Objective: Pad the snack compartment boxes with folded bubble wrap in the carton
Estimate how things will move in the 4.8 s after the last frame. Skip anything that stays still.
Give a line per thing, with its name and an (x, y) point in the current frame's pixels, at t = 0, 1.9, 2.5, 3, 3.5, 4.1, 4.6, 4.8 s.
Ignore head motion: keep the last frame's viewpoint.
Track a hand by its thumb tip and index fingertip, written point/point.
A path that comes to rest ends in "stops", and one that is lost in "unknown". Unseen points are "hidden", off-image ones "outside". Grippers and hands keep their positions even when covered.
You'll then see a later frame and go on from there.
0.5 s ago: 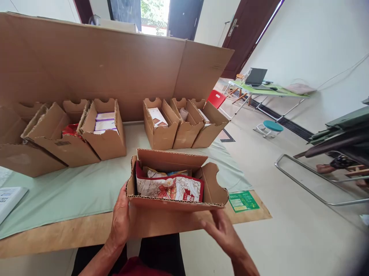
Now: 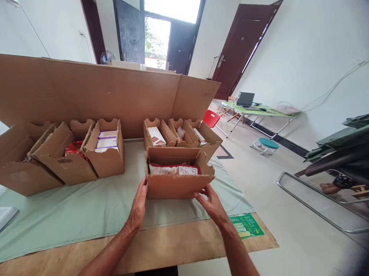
cardboard bin with red and white snack bags: (178, 175) (177, 168) (177, 168) (177, 168) (177, 168) (187, 170) (196, 173) (194, 166)
clear bubble wrap sheet: hidden outside outside outside (98, 224) (104, 218) stops
left hand: (143, 186)/(146, 177) (58, 205)/(70, 198) outside outside (109, 219)/(114, 214) unknown

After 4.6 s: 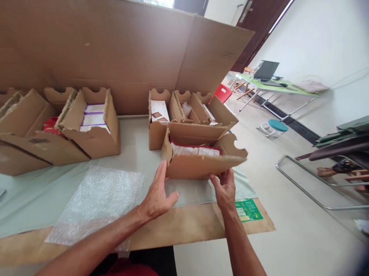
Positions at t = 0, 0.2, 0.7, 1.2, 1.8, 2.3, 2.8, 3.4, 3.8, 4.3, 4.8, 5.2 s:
clear bubble wrap sheet: (99, 205) (99, 205) (101, 205) (104, 207) (93, 217) (102, 214) (111, 209) (109, 209) (103, 214) (101, 217) (105, 211) (100, 202)
right hand: (211, 173)/(220, 161) (210, 180)/(226, 168) (125, 216)/(121, 198) (138, 244)/(130, 223) (139, 223)/(135, 225) (138, 214)/(143, 197) (142, 205)/(145, 189) (139, 194)/(140, 188) (141, 195)/(145, 190) (143, 188)/(147, 186) (145, 184)/(145, 174) (121, 225)/(107, 211)

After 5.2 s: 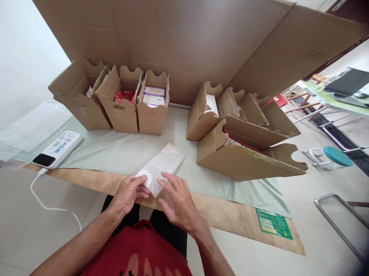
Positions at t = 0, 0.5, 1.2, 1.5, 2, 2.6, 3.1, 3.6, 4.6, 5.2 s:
clear bubble wrap sheet: (160, 169) (163, 167) (161, 165) (160, 164) (160, 176) (157, 177) (179, 186) (368, 162) (234, 144) (181, 105)
left hand: (149, 176)/(144, 177) (141, 187)/(137, 169) (150, 175)/(152, 165) (150, 176)/(151, 164) (149, 181)/(154, 171) (154, 180)/(148, 164) (183, 185)/(175, 161) (252, 154)/(258, 142) (242, 155)/(235, 152) (220, 156)/(212, 134)
right hand: (166, 193)/(159, 178) (164, 192)/(160, 186) (172, 192)/(168, 183) (166, 183)/(159, 174) (169, 183)/(165, 175) (167, 184)/(163, 176) (191, 198)/(187, 186) (347, 176)/(349, 169) (250, 141)/(243, 143) (305, 179)/(304, 171)

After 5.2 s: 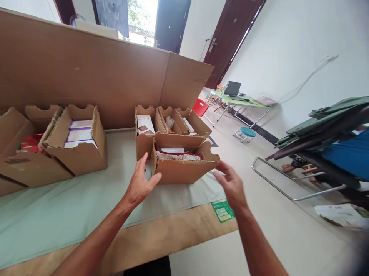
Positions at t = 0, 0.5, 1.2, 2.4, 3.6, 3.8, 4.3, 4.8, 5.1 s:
cardboard bin with red and white snack bags: (183, 159) (157, 188) (120, 197) (110, 172) (120, 136) stops
cardboard bin with white and purple packs: (80, 140) (80, 140) (80, 140) (80, 140) (80, 140) (80, 140) (77, 138) (96, 207) (119, 202)
left hand: (158, 171)/(149, 152) (133, 216)/(122, 188) (98, 261)/(62, 231) (121, 249)/(122, 219) (147, 164)/(129, 150) (134, 181)/(120, 163) (83, 214)/(75, 199) (34, 233)/(19, 215) (69, 239)/(68, 215)
right hand: (215, 167)/(216, 160) (179, 207)/(183, 195) (167, 183)/(153, 173) (136, 155)/(133, 143) (141, 175)/(140, 170) (140, 176)/(138, 172) (84, 148)/(81, 142) (132, 222)/(133, 225) (157, 228)/(161, 195)

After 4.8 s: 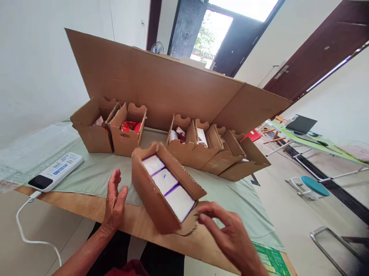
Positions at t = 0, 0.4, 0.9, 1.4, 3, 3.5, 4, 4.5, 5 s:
cardboard bin with white and purple packs: (166, 188) (175, 193) (222, 178) (219, 175) stops
clear bubble wrap sheet: hidden hidden hidden hidden (22, 145) (155, 169) (179, 201) (177, 191) (169, 203)
left hand: (125, 185)/(117, 170) (143, 201)/(140, 184) (194, 188)/(186, 167) (174, 157)/(166, 144) (33, 148)/(33, 149) (129, 192)/(132, 194) (142, 200)/(143, 195) (136, 183)/(137, 186) (130, 197)/(131, 199)
right hand: (198, 211)/(194, 214) (207, 230)/(211, 204) (232, 198)/(234, 192) (224, 194)/(226, 187) unknown

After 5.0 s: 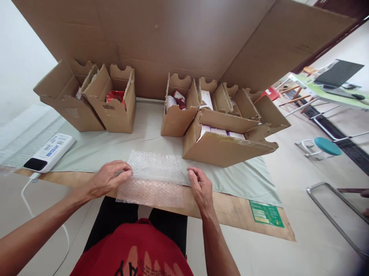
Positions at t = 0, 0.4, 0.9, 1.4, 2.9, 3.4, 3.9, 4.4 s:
clear bubble wrap sheet: (152, 179) (147, 172) (144, 154) (142, 156) (141, 173) stops
left hand: (127, 172)/(129, 173) (124, 159)/(130, 151) (149, 162)/(155, 151) (144, 157)/(142, 143) (133, 159)/(131, 146) (145, 176)/(146, 159) (145, 177)/(146, 160) (145, 193)/(149, 171)
right hand: (190, 170)/(187, 169) (175, 161)/(172, 154) (165, 158)/(161, 148) (162, 158)/(164, 147) (155, 154)/(157, 144) (164, 168)/(166, 156) (163, 183)/(160, 172) (175, 189)/(167, 185)

